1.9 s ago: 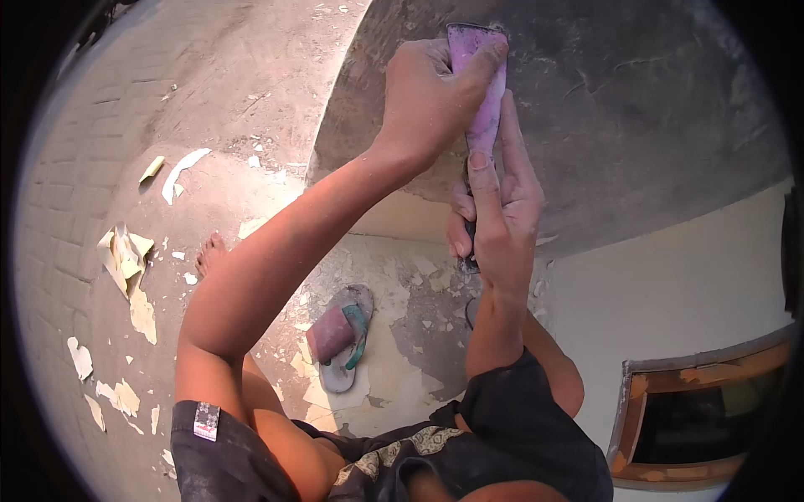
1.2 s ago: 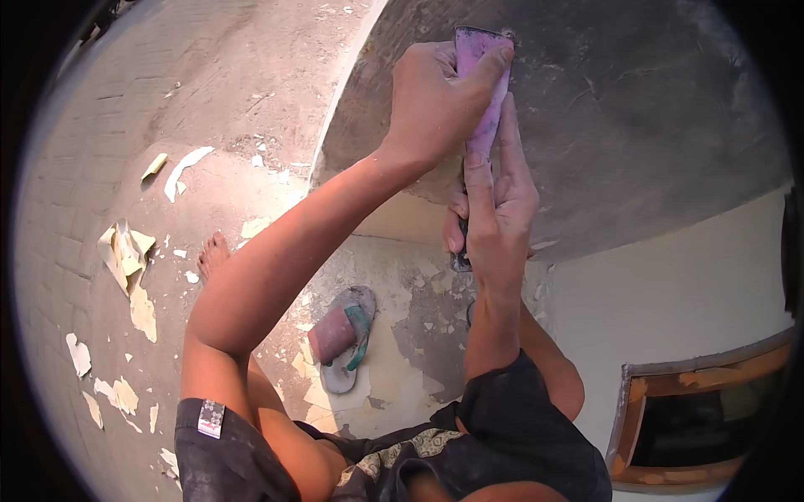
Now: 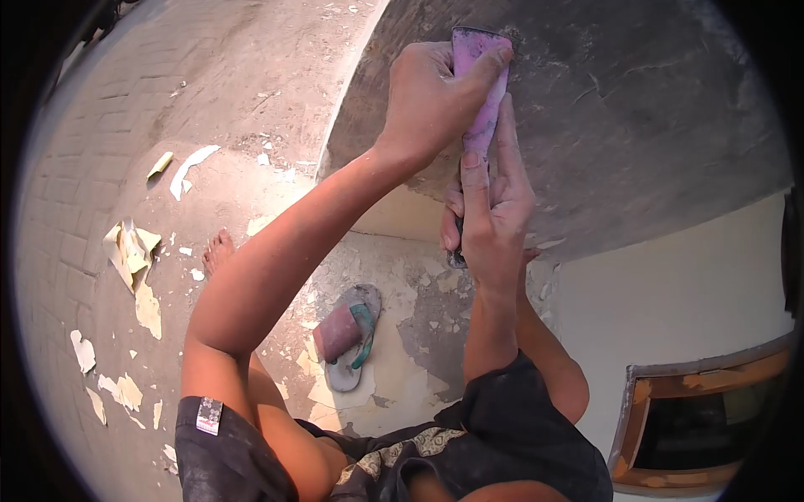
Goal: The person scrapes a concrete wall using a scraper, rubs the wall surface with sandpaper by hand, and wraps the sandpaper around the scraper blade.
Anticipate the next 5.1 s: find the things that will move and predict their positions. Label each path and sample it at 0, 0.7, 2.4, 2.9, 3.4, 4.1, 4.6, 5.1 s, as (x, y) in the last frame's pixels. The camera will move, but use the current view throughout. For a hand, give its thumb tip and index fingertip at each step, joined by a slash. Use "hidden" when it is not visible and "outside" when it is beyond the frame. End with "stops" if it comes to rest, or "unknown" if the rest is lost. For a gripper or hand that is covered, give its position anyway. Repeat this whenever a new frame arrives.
pink-bladed scraper with black handle: (476, 141) (476, 152) hidden (449, 321) stops
maroon sandpaper sheet: (337, 333) (337, 333) (337, 333) (337, 333) (334, 334) (536, 219) (713, 158) (568, 39)

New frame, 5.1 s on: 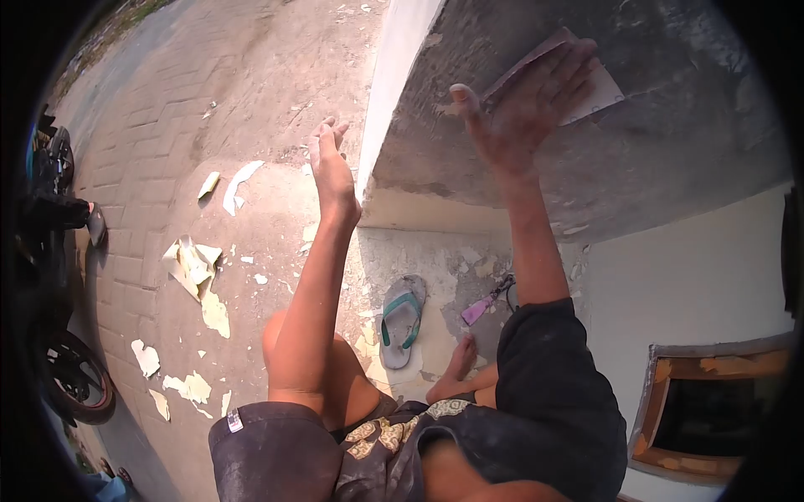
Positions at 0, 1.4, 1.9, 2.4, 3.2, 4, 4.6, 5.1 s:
maroon sandpaper sheet: (559, 83) (586, 119) (576, 113) (548, 124) (515, 128) (424, 152) (564, 146) (527, 135)
left hand: (321, 127)/(333, 121) (328, 147)/(350, 163) (335, 150)/(349, 155) (322, 145)/(329, 151) (324, 149)/(332, 156) (334, 152)/(353, 155) (337, 152)/(342, 163) (333, 153)/(338, 165)
right hand: (470, 94)/(578, 59) (587, 88)/(643, 98) (544, 56)/(613, 64) (479, 119)/(503, 80) (462, 138)/(485, 105) (380, 168)/(395, 127) (500, 122)/(520, 92) (457, 135)/(475, 101)

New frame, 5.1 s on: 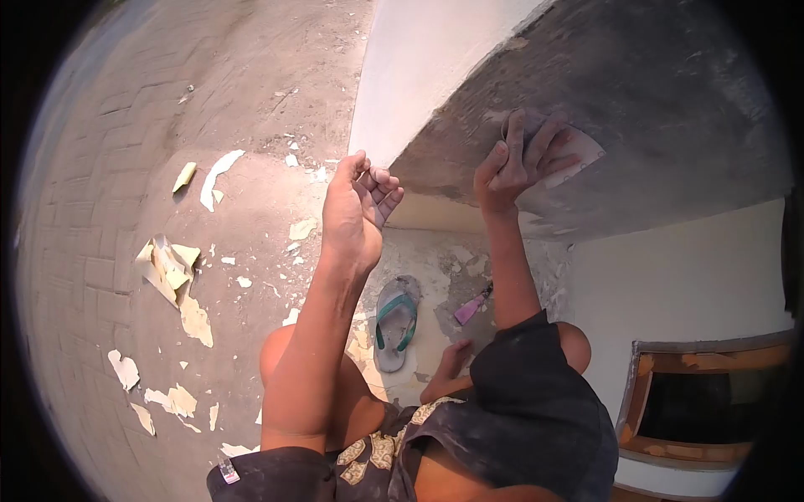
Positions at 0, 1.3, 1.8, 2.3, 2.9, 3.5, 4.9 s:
maroon sandpaper sheet: (558, 149) (604, 112) (480, 157) (419, 290) (414, 292) (416, 289) (421, 297)
left hand: (358, 152)/(363, 165) (352, 152)/(357, 166) (349, 152)/(357, 174) (392, 147)/(391, 159) (371, 149)/(368, 172) (352, 146)/(356, 169) (407, 101)/(406, 83)
right hand: (500, 144)/(516, 109) (529, 101)/(540, 57) (455, 201)/(438, 178) (423, 288)/(433, 285) (416, 296)/(424, 296) (412, 291)/(422, 288) (413, 299)/(425, 298)

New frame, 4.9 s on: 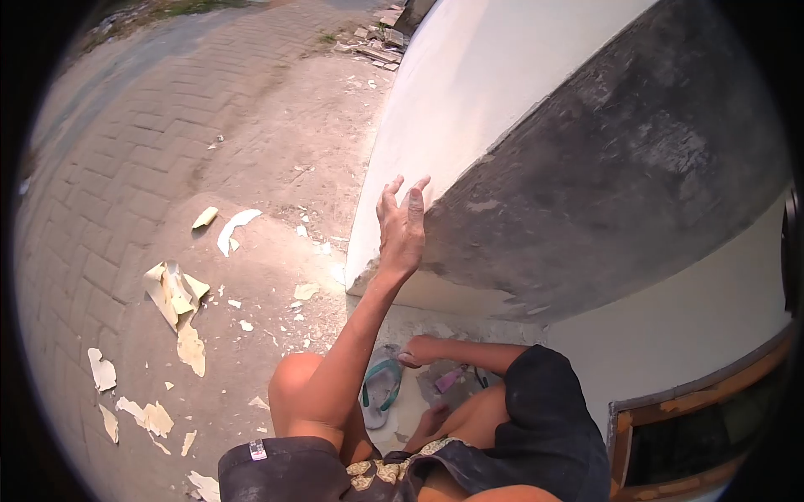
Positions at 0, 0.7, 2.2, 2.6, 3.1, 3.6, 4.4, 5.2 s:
maroon sandpaper sheet: (407, 360) (407, 358) (412, 341) (412, 341) (412, 341) (412, 341) (412, 341) (435, 353)
left hand: (420, 192)/(418, 180) (429, 241)/(419, 244) (431, 246)/(421, 250) (427, 270)/(411, 265) (424, 316)/(412, 305) (443, 316)/(431, 308) (441, 340)/(432, 329) (441, 322)/(432, 315)
right hand: (401, 358)/(411, 360) (414, 350)/(413, 345) (460, 107)/(461, 48) (401, 422)/(406, 397) (434, 345)/(438, 344) (422, 374)/(425, 369) (420, 355)/(414, 338) (430, 349)/(425, 336)

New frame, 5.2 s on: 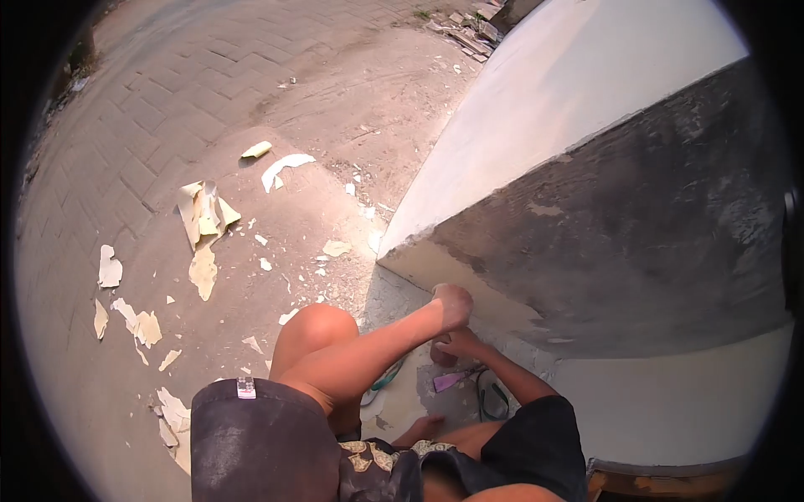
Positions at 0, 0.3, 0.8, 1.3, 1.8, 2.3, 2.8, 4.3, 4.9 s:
maroon sandpaper sheet: (445, 350) (562, 296) (645, 250) (654, 246) (656, 246) (654, 245) (482, 251) (580, 69) (580, 70)
left hand: (463, 320)/(456, 310) (447, 292)/(443, 288) (457, 297)/(449, 293) (463, 299)/(450, 295) (464, 301)/(453, 291) (466, 303)/(456, 295) (465, 290)/(454, 288) (475, 305)/(464, 295) (478, 305)/(466, 294)
right hand: (442, 344)/(441, 330) (564, 316)/(566, 301) (625, 239)/(663, 238) (621, 228)/(658, 217) (621, 230)/(656, 216) (621, 229)/(653, 213) (467, 292)/(466, 268) (545, 83)/(548, 74) (546, 63)/(537, 34)

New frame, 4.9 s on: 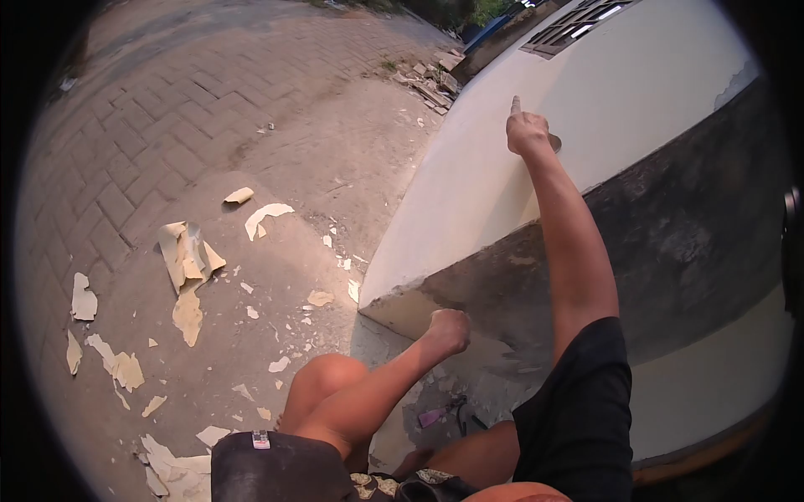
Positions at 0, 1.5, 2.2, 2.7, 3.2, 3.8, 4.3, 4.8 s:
maroon sandpaper sheet: (549, 142) (560, 115) (447, 139) (431, 121) (406, 129) (516, 311) (509, 332) (594, 323)
left hand: (467, 341)/(456, 333) (469, 341)/(459, 334) (469, 338)/(459, 331) (464, 329)/(455, 322) (464, 330)/(459, 325) (451, 306)/(446, 285) (486, 344)/(480, 327) (484, 312)/(474, 297)
right hand: (522, 136)/(515, 109) (533, 137)/(530, 128) (423, 157)/(413, 148) (460, 126)/(445, 114) (453, 124)/(430, 115) (546, 313)/(528, 275) (529, 331)/(512, 320) (604, 335)/(601, 321)

